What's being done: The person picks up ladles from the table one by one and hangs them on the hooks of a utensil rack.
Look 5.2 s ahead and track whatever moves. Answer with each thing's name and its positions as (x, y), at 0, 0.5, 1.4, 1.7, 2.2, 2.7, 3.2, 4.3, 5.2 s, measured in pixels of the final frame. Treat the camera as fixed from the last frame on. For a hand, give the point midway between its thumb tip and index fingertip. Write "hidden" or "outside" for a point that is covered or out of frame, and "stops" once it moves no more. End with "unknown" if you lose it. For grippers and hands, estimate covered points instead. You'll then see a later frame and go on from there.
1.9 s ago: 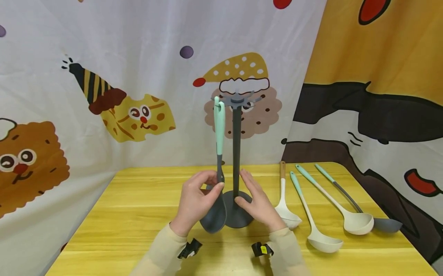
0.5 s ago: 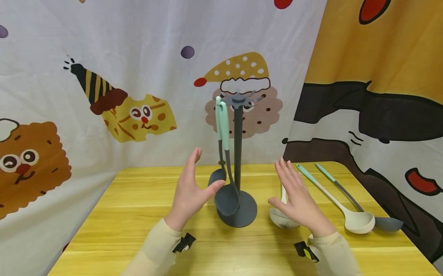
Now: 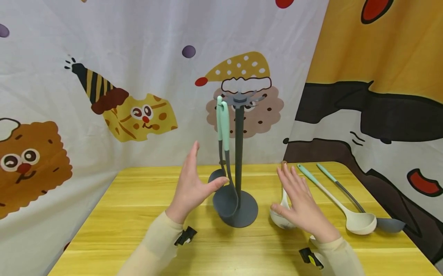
dark gray ladle with mint handle: (228, 159) (228, 159) (228, 159) (228, 159) (228, 159) (228, 159) (221, 154) (219, 142) (219, 141)
left hand: (213, 159) (216, 152) (212, 157) (211, 162) (213, 169) stops
right hand: (276, 187) (268, 180) (248, 163) (242, 162) (236, 167) (236, 167) (235, 166) (233, 163) (244, 160)

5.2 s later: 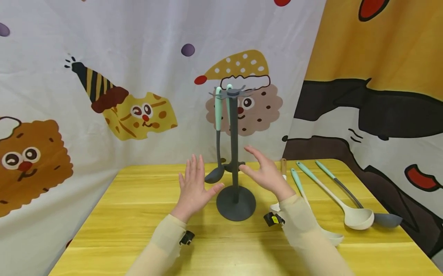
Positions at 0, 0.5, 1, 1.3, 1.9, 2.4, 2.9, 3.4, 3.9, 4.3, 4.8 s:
right hand: (244, 157) (254, 155) (267, 155) (273, 154) (285, 160) (293, 170) (300, 179) (307, 190) (307, 194) stops

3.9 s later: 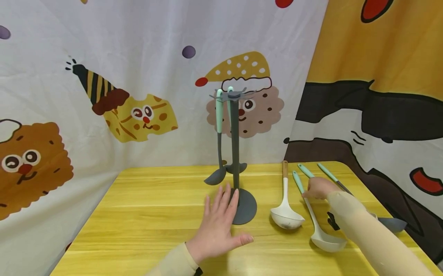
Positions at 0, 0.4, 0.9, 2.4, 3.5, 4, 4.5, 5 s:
white ladle with mint handle: (310, 209) (310, 209) (310, 209) (321, 206) (308, 202) (297, 180) (285, 171) (273, 171)
left hand: (246, 212) (250, 216) (256, 213) (261, 203) (261, 200) (255, 187) (254, 181) (256, 178)
right hand: (309, 197) (308, 199) (308, 200) (320, 190) (310, 184) (301, 171) (290, 164) (277, 165)

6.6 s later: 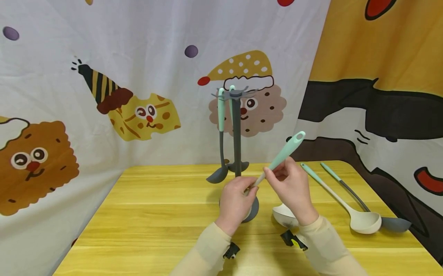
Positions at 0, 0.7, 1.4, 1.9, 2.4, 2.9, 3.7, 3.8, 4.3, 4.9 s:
white ladle with mint handle: (263, 176) (257, 176) (237, 171) (225, 164) (216, 158) (214, 154) (219, 154) (219, 154) (225, 152) (227, 151)
left hand: (260, 185) (255, 186) (238, 182) (227, 176) (220, 172) (217, 168) (221, 168) (222, 168) (220, 164) (214, 162)
right hand: (271, 170) (261, 169) (272, 170) (278, 174) (280, 176) (284, 177) (288, 178) (289, 178) (292, 176) (296, 176)

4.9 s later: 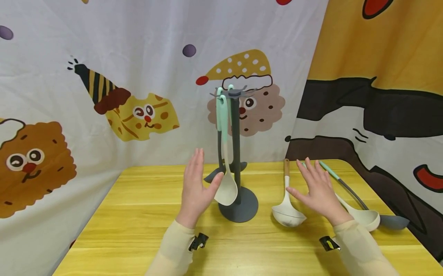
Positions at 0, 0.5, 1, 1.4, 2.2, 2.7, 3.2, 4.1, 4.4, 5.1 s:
left hand: (213, 162) (213, 165) (215, 172) (218, 180) (220, 190) (222, 195) (227, 196) (222, 172) (219, 159) (215, 142)
right hand: (295, 175) (296, 175) (295, 176) (294, 178) (292, 184) (293, 184) (289, 188) stops

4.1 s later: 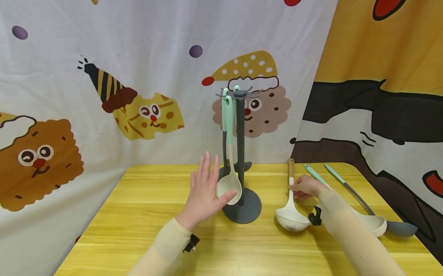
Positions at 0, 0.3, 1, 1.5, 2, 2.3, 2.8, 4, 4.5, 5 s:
white ladle with wooden handle: (291, 193) (291, 191) (294, 189) (295, 188) (294, 186) (292, 185) (290, 184) (289, 184) (285, 181) (279, 176)
left hand: (226, 173) (224, 160) (220, 143) (219, 137) (220, 131) (221, 125) (227, 133) (224, 100) (223, 94) (225, 95)
right hand: (293, 191) (293, 191) (294, 188) (294, 187) (294, 187) (292, 187) (290, 187) (288, 187) (284, 186) (277, 183)

